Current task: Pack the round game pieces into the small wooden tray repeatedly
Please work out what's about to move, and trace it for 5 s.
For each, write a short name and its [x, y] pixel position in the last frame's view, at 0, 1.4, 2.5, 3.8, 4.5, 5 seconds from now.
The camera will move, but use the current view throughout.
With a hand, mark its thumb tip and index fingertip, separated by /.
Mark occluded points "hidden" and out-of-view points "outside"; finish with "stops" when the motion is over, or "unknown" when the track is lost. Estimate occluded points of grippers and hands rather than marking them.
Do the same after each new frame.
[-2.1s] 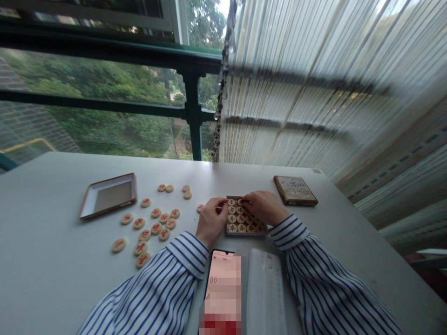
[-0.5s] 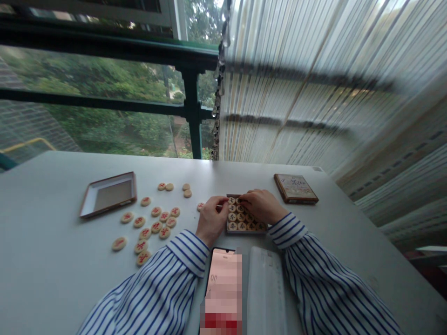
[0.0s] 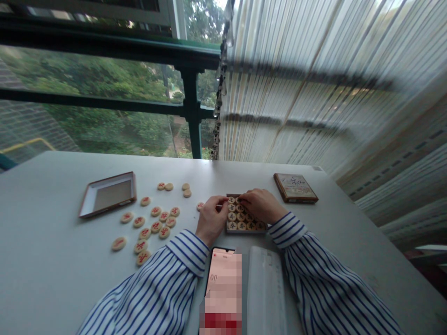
round wooden game piece with dark character: [186, 193] [186, 193] [186, 193] hidden [184, 181] [185, 180]
left hand: [228, 203]/[230, 199] [228, 202]/[230, 200] [222, 198]/[223, 193] [170, 185]/[177, 180] [182, 185]/[184, 179] [185, 183]/[189, 181]
right hand: [242, 202]/[240, 200] [243, 199]/[242, 198] [259, 178]/[256, 179] [186, 195]/[185, 191] [182, 179]/[186, 179] [186, 177]/[187, 178]

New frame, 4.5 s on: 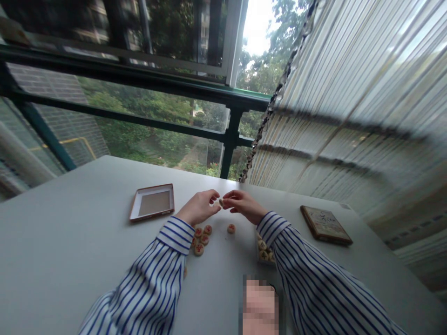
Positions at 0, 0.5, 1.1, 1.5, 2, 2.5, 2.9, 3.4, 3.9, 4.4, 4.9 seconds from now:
round wooden game piece with dark character: [221, 201] [223, 201] [225, 202] [227, 206] [235, 212] [240, 217] [243, 220] [254, 228] [269, 229] [277, 220] [277, 220]
left hand: [220, 205]/[221, 199] [225, 204]/[227, 202] [227, 207]/[227, 204] [229, 210]/[228, 206] [238, 217]/[235, 213] [243, 222]/[239, 217] [245, 225]/[243, 220] [256, 232]/[254, 227] [272, 234]/[267, 228] [281, 221]/[276, 219] [281, 220]/[283, 219]
right hand: [222, 200]/[224, 200] [226, 199]/[225, 200] [230, 200]/[228, 202] [240, 202]/[238, 202] [255, 213]/[251, 212] [267, 213]/[262, 211] [274, 215]/[269, 212] [279, 216]/[272, 212] [286, 217]/[278, 212] [292, 220]/[283, 216] [282, 227]/[275, 221]

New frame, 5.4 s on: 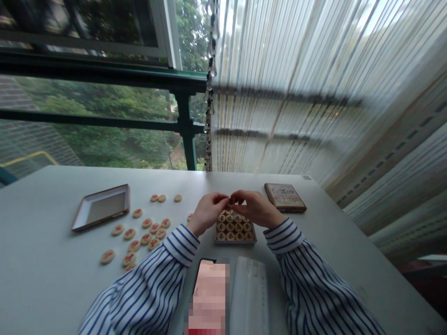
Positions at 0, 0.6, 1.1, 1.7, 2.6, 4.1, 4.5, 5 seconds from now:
round wooden game piece with dark character: [231, 201] [236, 203] [240, 207] stops
left hand: [231, 199]/[233, 200] [219, 200]/[222, 196] [218, 204]/[220, 200] [220, 206]/[222, 202] [219, 206]/[223, 202] unknown
right hand: [232, 207]/[231, 201] [239, 206]/[237, 203] [239, 209]/[243, 210] [239, 211]/[242, 210] [240, 210]/[243, 210] [240, 211]/[240, 212] stops

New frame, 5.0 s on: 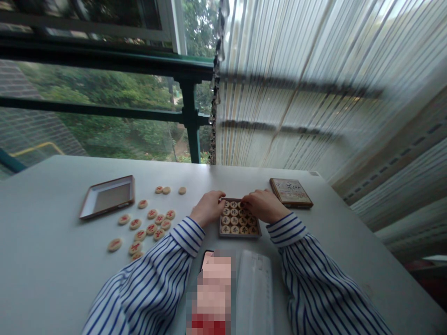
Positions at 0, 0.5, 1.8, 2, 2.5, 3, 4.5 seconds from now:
round wooden game piece with dark character: [182, 191] [182, 191] hidden hidden [183, 184] [185, 184] [195, 183]
left hand: [225, 200]/[226, 196] [222, 195]/[224, 191] [184, 191]/[185, 196] [185, 191]/[186, 196] [186, 183]/[190, 184] [186, 181]/[190, 184] [195, 187]/[200, 183]
right hand: [245, 204]/[244, 204] [247, 197]/[248, 200] [202, 190]/[200, 190] [201, 191]/[199, 191] [203, 191]/[201, 190] [199, 189]/[195, 188] [198, 188]/[194, 182]

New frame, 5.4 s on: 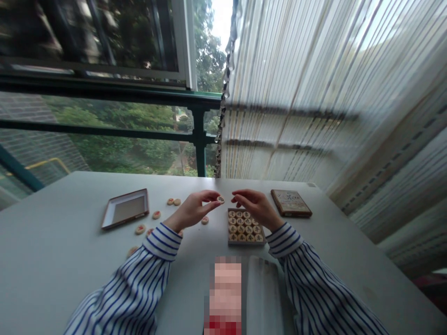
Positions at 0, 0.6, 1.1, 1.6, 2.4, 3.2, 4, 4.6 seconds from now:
round wooden game piece with dark character: [221, 198] [238, 200] [245, 198] [244, 199] stops
left hand: [221, 203]/[223, 198] [239, 205]/[240, 200] [246, 203]/[246, 196] stops
right hand: [237, 197]/[232, 195] [253, 193]/[248, 193] [256, 193]/[253, 193] [249, 201]/[245, 198] [248, 203]/[245, 201] stops

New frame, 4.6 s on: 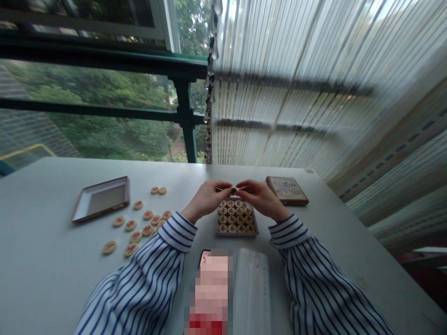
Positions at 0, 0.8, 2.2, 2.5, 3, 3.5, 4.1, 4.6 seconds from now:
round wooden game piece with dark character: [234, 191] [235, 192] [234, 192] [235, 193] [243, 193] [248, 198] stops
left hand: [234, 190]/[235, 187] [235, 191]/[237, 190] [234, 192]/[235, 190] [230, 191]/[230, 189] [222, 198]/[221, 192] stops
right hand: [238, 193]/[235, 189] [238, 193]/[235, 190] [236, 198]/[232, 191] [236, 199]/[234, 192] [244, 195]/[242, 192] [247, 202]/[247, 198] [248, 204]/[247, 202] [250, 204]/[248, 201]

